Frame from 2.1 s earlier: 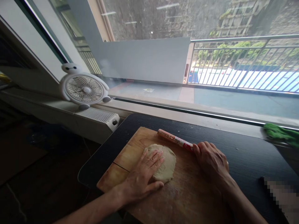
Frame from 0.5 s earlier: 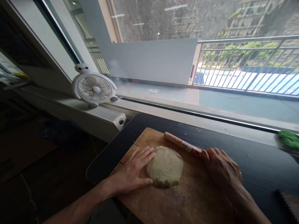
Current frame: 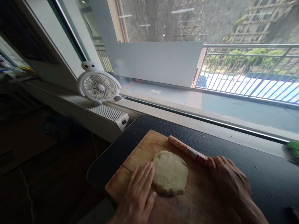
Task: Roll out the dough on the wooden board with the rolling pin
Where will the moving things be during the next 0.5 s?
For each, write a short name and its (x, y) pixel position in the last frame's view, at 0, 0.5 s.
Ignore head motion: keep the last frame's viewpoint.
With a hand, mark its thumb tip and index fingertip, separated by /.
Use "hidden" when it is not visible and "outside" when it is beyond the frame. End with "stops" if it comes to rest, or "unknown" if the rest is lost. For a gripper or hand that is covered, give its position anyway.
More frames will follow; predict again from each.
left hand: (150, 191)/(155, 169) (161, 161)/(169, 154)

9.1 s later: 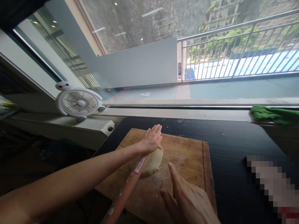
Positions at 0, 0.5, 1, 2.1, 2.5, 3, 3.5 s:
wooden rolling pin with red and white label: (137, 172) (129, 169) (136, 161) (128, 163) (128, 166) (127, 156) (130, 152)
left hand: (160, 137)/(161, 128) (163, 141)/(163, 132) (128, 175)/(130, 160) (113, 179)/(114, 169) (109, 174)/(113, 159) (107, 161)/(111, 149) (114, 157)/(119, 152)
right hand: (167, 191)/(169, 165) (192, 183)/(190, 163) (148, 129)/(146, 125) (144, 131)/(144, 128) (160, 162)/(156, 146) (153, 148)/(152, 138) (151, 129)/(156, 125)

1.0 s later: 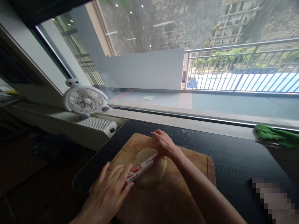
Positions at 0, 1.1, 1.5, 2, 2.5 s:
wooden rolling pin with red and white label: (139, 170) (131, 171) (131, 173) (130, 163) (134, 159)
left hand: (130, 184)/(133, 167) (115, 187)/(116, 176) (110, 181)/(116, 164) (110, 166)/(115, 154) (118, 163)/(123, 157)
right hand: (154, 137)/(152, 132) (149, 138)/(149, 135) (163, 174)/(161, 155) (158, 157)/(157, 146) (156, 137)/(160, 132)

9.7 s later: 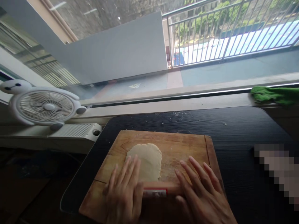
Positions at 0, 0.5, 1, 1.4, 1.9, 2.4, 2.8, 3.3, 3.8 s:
wooden rolling pin with red and white label: (150, 190) (150, 194) (146, 160) (142, 163) (139, 173) (137, 155) (127, 160) (128, 172) (123, 175)
left hand: (139, 182)/(141, 160) (142, 183)/(146, 162) (145, 144)/(144, 132) (136, 152)/(137, 139) (130, 174)/(129, 155) (130, 159)/(132, 146) (116, 173)/(118, 161) (115, 192)/(115, 177) (108, 198)/(107, 184)
right hand: (180, 193)/(178, 171) (175, 216)/(171, 193) (161, 154)/(163, 139) (158, 152)/(157, 138) (158, 176)/(156, 155) (155, 149)/(156, 137) (128, 134)/(132, 128) (134, 156)/(134, 143) (130, 156)/(128, 145)

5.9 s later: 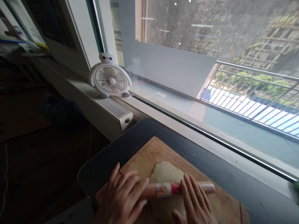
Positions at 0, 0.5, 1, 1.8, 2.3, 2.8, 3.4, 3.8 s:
wooden rolling pin with red and white label: (164, 190) (167, 188) (160, 164) (151, 172) (146, 166) (158, 186) (172, 190) (174, 185)
left hand: (144, 194)/(151, 182) (152, 184)/(160, 174) (139, 171)/(146, 160) (128, 193)/(134, 177) (125, 183)/(131, 171) (134, 202)/(137, 186) (165, 164)/(169, 154) (177, 154)/(179, 149)
right hand: (175, 209)/(181, 182) (172, 210)/(182, 181) (169, 142)/(171, 135) (155, 154)/(157, 143) (143, 144)/(148, 137) (166, 185)/(168, 161) unknown

